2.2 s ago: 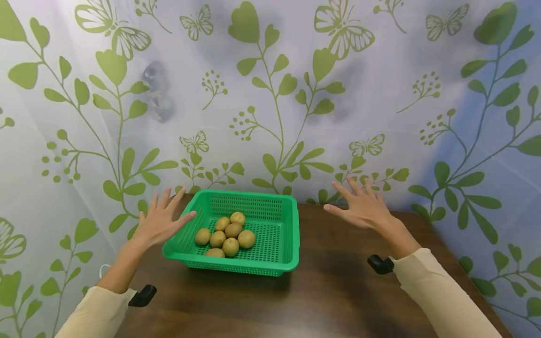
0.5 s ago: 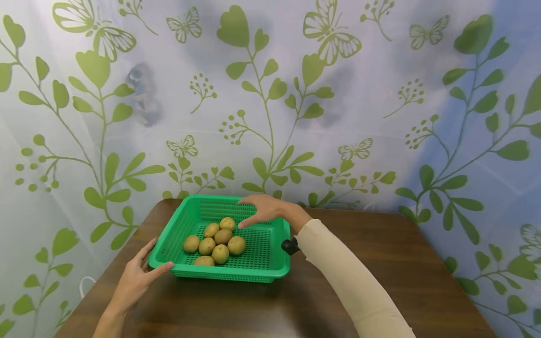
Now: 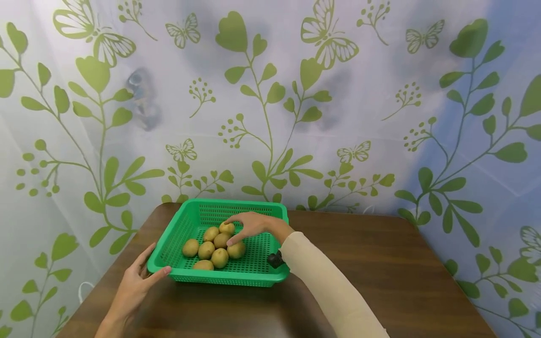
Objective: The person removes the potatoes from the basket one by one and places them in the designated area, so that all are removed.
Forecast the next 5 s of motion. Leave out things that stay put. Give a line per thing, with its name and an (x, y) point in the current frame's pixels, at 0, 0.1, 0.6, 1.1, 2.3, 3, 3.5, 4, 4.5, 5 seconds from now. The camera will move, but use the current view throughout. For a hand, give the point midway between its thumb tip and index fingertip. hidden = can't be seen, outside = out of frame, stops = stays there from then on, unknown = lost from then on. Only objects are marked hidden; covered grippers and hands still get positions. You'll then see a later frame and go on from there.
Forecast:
round yellow potato: (237, 250) (237, 250) (235, 249) (238, 251) (253, 227) (275, 220) (295, 218) (307, 224) (312, 231) (313, 237)
right hand: (228, 234) (228, 236) (235, 250) (239, 252) (252, 229) (276, 220) (297, 219) (310, 225) (315, 232) (316, 237)

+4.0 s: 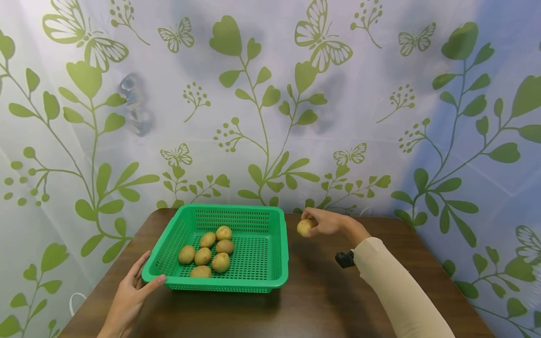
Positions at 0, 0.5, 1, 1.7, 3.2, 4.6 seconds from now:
round yellow potato: (305, 228) (310, 235) (311, 240) stops
right hand: (308, 229) (313, 235) (314, 241) (312, 240) (312, 232) (285, 217)

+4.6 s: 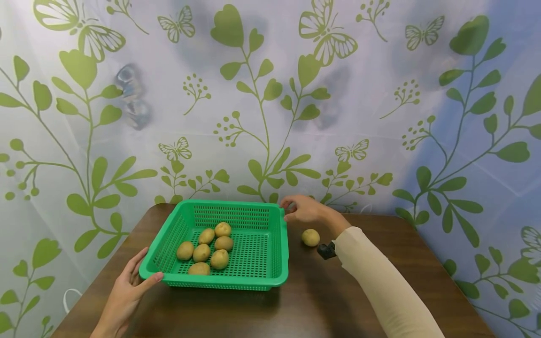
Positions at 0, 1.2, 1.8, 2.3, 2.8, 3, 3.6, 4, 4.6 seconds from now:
right hand: (285, 213) (243, 219) (232, 227) (227, 233) (225, 237) (225, 239) (226, 246) (228, 244) (227, 237)

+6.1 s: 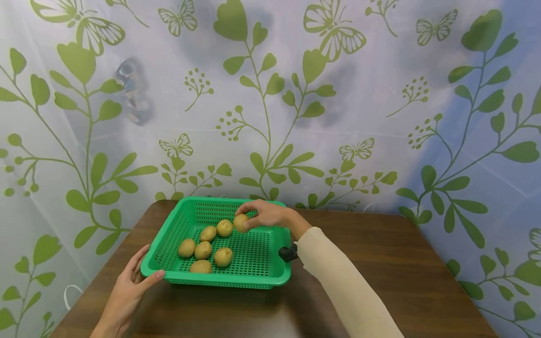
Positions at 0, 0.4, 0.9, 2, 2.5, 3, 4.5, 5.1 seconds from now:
brownish oval potato: (242, 223) (245, 220) (257, 216) (292, 213) (302, 215) (313, 219) (331, 239) (332, 236)
right hand: (242, 222) (247, 219) (259, 214) (294, 210) (305, 213) (316, 217) (335, 236) (336, 231)

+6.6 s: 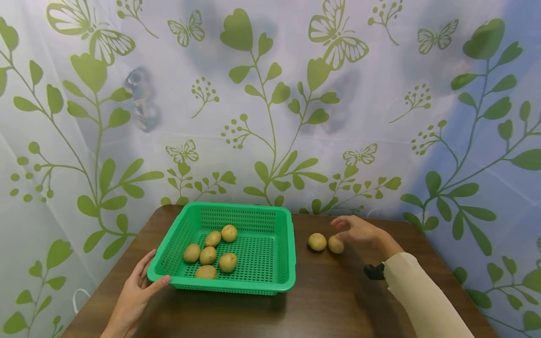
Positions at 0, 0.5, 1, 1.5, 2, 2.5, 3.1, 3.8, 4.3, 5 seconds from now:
right hand: (337, 232) (317, 223) (305, 221) (288, 220) (282, 220) (269, 221) (249, 224) (229, 235) (225, 248) (230, 263)

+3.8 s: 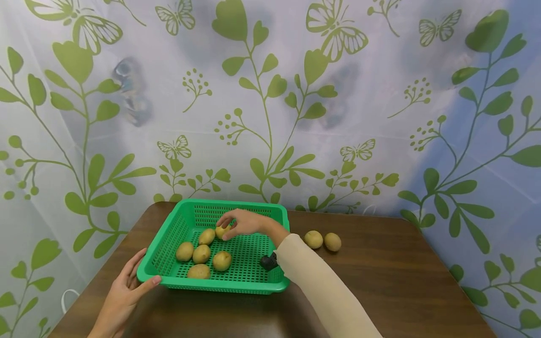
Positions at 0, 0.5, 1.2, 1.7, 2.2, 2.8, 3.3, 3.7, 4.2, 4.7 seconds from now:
round yellow potato: (221, 261) (221, 261) (223, 263) (224, 260) (221, 252) (230, 239) (236, 236) (245, 233) (254, 231) (268, 228)
right hand: (222, 233) (218, 246) (224, 262) (224, 259) (222, 252) (232, 240) (237, 238) (246, 235) (256, 232) (270, 229)

